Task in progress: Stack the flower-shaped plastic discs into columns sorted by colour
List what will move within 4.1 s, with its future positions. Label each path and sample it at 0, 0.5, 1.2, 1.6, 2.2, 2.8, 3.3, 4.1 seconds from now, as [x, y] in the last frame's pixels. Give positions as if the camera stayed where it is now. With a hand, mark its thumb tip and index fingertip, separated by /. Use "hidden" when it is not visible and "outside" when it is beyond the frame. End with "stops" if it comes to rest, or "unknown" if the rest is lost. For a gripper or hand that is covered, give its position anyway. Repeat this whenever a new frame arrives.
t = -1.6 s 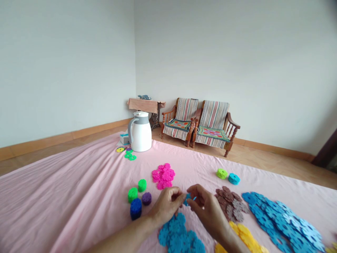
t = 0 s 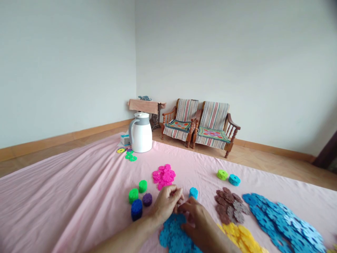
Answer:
light blue flower disc: hidden [188, 201] [197, 187] [194, 189] [193, 189] [193, 189] hidden hidden
light blue flower disc: hidden hidden hidden hidden hidden [188, 200] [195, 192] [200, 185]
left hand: [184, 188]/[183, 199] [190, 195]/[185, 203] [185, 188]/[184, 199] [185, 188]/[184, 200] [183, 186]/[182, 197] [190, 195]/[184, 203] [187, 190]/[184, 201] [186, 189]/[184, 200]
right hand: [190, 227]/[179, 217] [191, 200]/[189, 201] [196, 190]/[197, 184] [194, 193]/[194, 186] [183, 236]/[177, 224] [189, 202]/[190, 204] [194, 191]/[194, 193] [196, 189]/[196, 182]

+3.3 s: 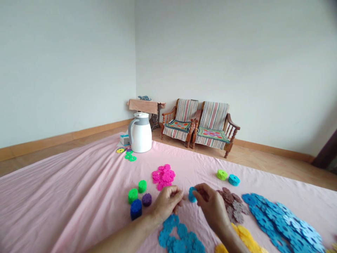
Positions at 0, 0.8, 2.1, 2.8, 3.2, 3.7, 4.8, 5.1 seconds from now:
pile of pink flower discs: [163, 176] [163, 176] [163, 176] [163, 176] [163, 176] [163, 176] [166, 183] [164, 184]
light blue flower disc: [194, 193] [199, 185] [193, 190] hidden hidden hidden hidden hidden
left hand: [186, 190]/[183, 201] [186, 189]/[184, 200] [199, 234]/[195, 233] [180, 252]/[186, 234] outside/[185, 244] [176, 202]/[180, 187] [172, 169]/[169, 166] [177, 171]/[171, 168]
right hand: [194, 191]/[193, 193] [195, 189]/[196, 182] [201, 186]/[199, 184] [199, 234]/[194, 235] [207, 227]/[200, 227] [214, 221]/[206, 219] [212, 223]/[208, 230] [212, 224]/[206, 231]

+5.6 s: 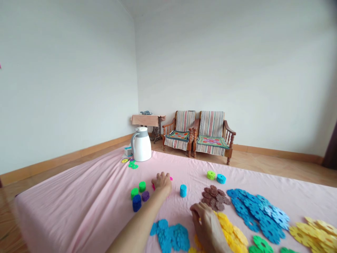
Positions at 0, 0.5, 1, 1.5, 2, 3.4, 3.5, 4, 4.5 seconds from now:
pile of pink flower discs: [162, 186] [166, 193] [167, 203] [167, 203] [168, 204] [172, 205] [172, 205] [170, 207] [170, 207]
left hand: [168, 180]/[169, 178] [171, 189]/[170, 184] [171, 187]/[171, 185] [176, 187]/[176, 183] [167, 196]/[175, 197] [174, 200]/[179, 193] [175, 201]/[180, 196] [173, 191]/[176, 178] [173, 191]/[178, 179]
right hand: [195, 211]/[192, 219] [196, 213]/[191, 218] [195, 212]/[191, 220] [196, 213]/[191, 219] [197, 210]/[192, 216] [189, 196]/[187, 185] [189, 196]/[187, 185] [191, 197]/[187, 185] [195, 199]/[189, 187]

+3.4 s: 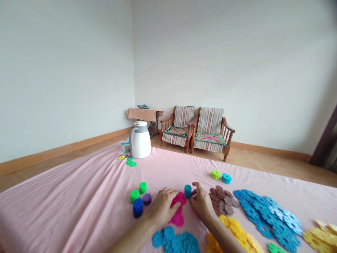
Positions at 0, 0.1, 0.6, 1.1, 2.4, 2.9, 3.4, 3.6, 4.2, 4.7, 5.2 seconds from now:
column of light blue discs: [188, 191] [188, 191] [188, 191] [187, 190] [178, 182] stops
light blue flower disc: hidden hidden hidden hidden hidden hidden hidden hidden [196, 240] [199, 206] [191, 194]
left hand: [180, 203]/[184, 196] [182, 204]/[186, 198] [177, 193]/[180, 178] [176, 192]/[182, 179] [168, 190]/[173, 176] [168, 190]/[174, 176] [168, 192]/[176, 177] [168, 188]/[175, 179] [186, 213]/[189, 219] [177, 198]/[183, 200] [176, 201]/[182, 203]
right hand: [194, 198]/[191, 186] [194, 197]/[191, 185] [197, 198]/[192, 185] [201, 201]/[194, 188] [190, 193]/[183, 179] [190, 193]/[182, 180] [189, 193]/[181, 181] [193, 194]/[185, 184] outside/[189, 240] [202, 207]/[200, 207] [196, 193]/[194, 191]

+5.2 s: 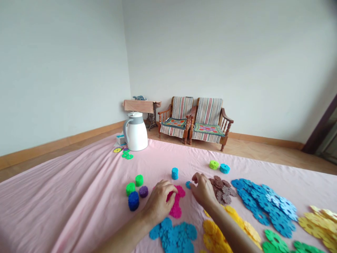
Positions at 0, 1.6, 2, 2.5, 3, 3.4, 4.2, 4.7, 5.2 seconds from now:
light blue flower disc: hidden hidden hidden [170, 223] [190, 181] [190, 184] [190, 184] [190, 184] hidden
light blue flower disc: hidden hidden hidden hidden hidden hidden hidden [178, 222] [189, 180]
left hand: [173, 193]/[179, 195] [174, 214]/[183, 216] [163, 222]/[175, 217] [168, 224]/[175, 226] [187, 178]/[190, 179] [188, 179]/[191, 181] [192, 197]/[193, 195] [179, 224]/[185, 227] [188, 178]/[191, 179]
right hand: [194, 184]/[192, 182] [195, 184]/[192, 181] [203, 196]/[202, 197] [213, 201]/[212, 204] stops

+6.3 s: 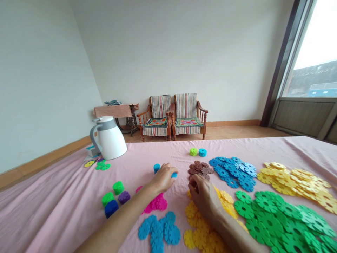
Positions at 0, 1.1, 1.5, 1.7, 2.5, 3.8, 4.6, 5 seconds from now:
light blue flower disc: hidden [169, 218] [174, 182] [173, 173] [170, 176] [169, 176] hidden hidden
light blue flower disc: hidden hidden hidden hidden hidden [158, 229] [173, 174] [171, 175]
left hand: [175, 179]/[179, 175] [159, 188]/[165, 187] [159, 193]/[166, 190] [158, 193]/[165, 193] [157, 193]/[164, 193] stops
right hand: [192, 185]/[191, 189] [177, 223]/[166, 220] [177, 182]/[178, 184] [177, 171]/[177, 171] [171, 179]/[168, 169] [165, 231]/[162, 227] [177, 172]/[177, 173] [179, 177]/[179, 179]

